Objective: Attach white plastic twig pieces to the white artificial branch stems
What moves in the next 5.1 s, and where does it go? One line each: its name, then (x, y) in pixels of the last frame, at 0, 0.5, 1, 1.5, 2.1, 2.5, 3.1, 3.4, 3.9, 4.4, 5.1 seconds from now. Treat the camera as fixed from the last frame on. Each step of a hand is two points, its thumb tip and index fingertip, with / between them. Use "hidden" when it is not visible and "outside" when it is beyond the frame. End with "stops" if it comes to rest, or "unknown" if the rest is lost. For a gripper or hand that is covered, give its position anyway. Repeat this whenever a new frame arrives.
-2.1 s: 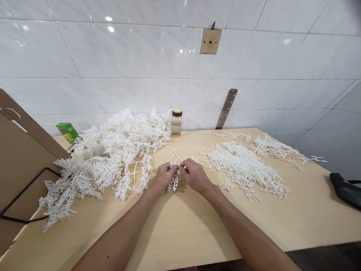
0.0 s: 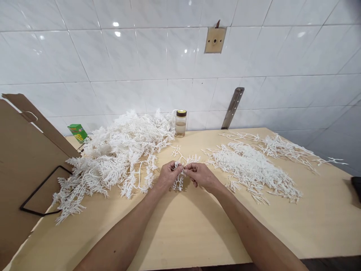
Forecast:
white artificial branch stem: (180, 168) (181, 167) (181, 166) (180, 165) (180, 165) (180, 164) (180, 165) (180, 165) (179, 161) (177, 163) (178, 164)
white plastic twig piece: hidden hidden hidden (215, 156) (184, 168) (184, 170) (185, 169) (184, 169) (183, 170) hidden hidden
white plastic twig piece: hidden hidden hidden hidden hidden hidden hidden hidden hidden (212, 157) (183, 168)
right hand: (184, 170)/(185, 172) (185, 170)/(185, 174) (185, 173)/(184, 177) (214, 156)/(212, 155) (183, 169)/(184, 171) (184, 171)/(182, 172) (185, 171)/(185, 175) (185, 171)/(184, 175) (182, 173)/(184, 175) (209, 157)/(210, 157) (183, 169)/(181, 169)

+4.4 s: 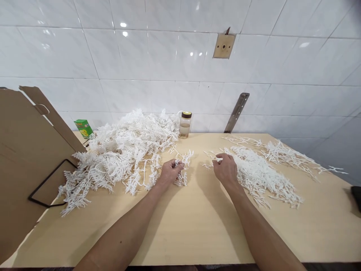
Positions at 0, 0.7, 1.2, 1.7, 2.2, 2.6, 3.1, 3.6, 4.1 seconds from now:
white plastic twig piece: (216, 159) (187, 168) (180, 171) hidden hidden hidden hidden hidden hidden
white plastic twig piece: hidden hidden hidden (232, 159) (189, 166) (194, 165) (195, 165) (194, 166) (194, 163)
left hand: (185, 164)/(182, 168) (185, 164)/(181, 166) (182, 164)/(178, 167) (186, 165)/(181, 162) (186, 163)/(179, 164) (186, 163)/(182, 162) (191, 168)/(185, 172) (192, 169)/(183, 178) (193, 172)/(186, 173)
right hand: (213, 159)/(213, 159) (187, 169)/(185, 169) (183, 174)/(183, 177) (227, 156)/(227, 157) (188, 167)/(187, 169) (192, 166)/(192, 167) (195, 166)/(193, 165) (194, 167)/(192, 166) (194, 165)/(193, 162)

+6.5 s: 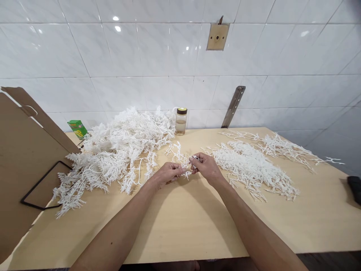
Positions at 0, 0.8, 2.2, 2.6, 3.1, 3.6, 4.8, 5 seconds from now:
white artificial branch stem: (183, 160) (180, 161) (178, 158) stops
white plastic twig piece: (193, 158) (191, 159) (184, 163) (184, 163) (185, 163) (185, 164) hidden hidden
left hand: (190, 169)/(179, 174) (189, 168)/(180, 174) (184, 161)/(178, 167) (184, 159)/(177, 168) (185, 161)/(177, 168) (185, 163)/(178, 169) (182, 162)/(175, 170) (183, 162)/(176, 169)
right hand: (189, 158)/(191, 161) (189, 159)/(190, 158) (185, 160)/(187, 168) (184, 163)/(185, 165) (186, 162)/(187, 166) (186, 164)/(185, 167) (204, 154)/(205, 156) (220, 152)/(220, 150)

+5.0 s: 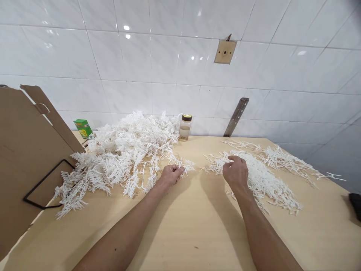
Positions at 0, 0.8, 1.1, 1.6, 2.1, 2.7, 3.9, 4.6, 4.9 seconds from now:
white plastic twig piece: (230, 161) (190, 171) (190, 170) (189, 172) (189, 168) (187, 171) hidden hidden hidden
white plastic twig piece: hidden hidden hidden hidden hidden hidden (202, 168) (192, 169) (186, 170)
right hand: (224, 161)/(224, 159) (190, 171)/(187, 174) (194, 172)/(193, 175) (189, 172)/(189, 174) (192, 170)/(194, 171) (188, 171)/(186, 173) (202, 170)/(202, 172) (193, 168)/(191, 168) (187, 172)/(185, 170)

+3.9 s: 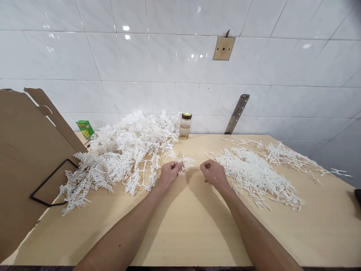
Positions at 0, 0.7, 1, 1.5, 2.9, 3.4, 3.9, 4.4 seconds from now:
white plastic twig piece: (202, 166) (192, 166) (186, 167) (185, 168) stops
right hand: (202, 167)/(202, 170) (193, 165)/(191, 165) (187, 169)/(185, 168) (189, 168)/(189, 171) (185, 169)/(184, 170) (185, 169)/(183, 169) (185, 168)/(183, 170) (184, 170)/(186, 174)

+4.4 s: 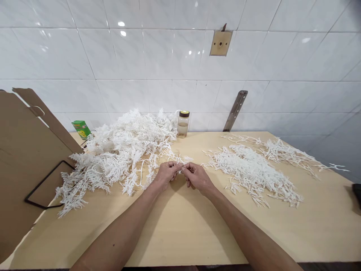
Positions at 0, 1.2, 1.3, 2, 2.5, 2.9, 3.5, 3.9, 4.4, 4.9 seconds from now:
white plastic twig piece: hidden (193, 160) (183, 167) (181, 169) stops
right hand: (182, 168)/(184, 173) (197, 161)/(196, 163) (185, 167)/(184, 172) (181, 172)/(183, 178) (184, 174)/(185, 174) (183, 168)/(183, 172) (178, 171)/(181, 175) (178, 170)/(179, 175) (178, 170)/(181, 176) (179, 173)/(181, 178)

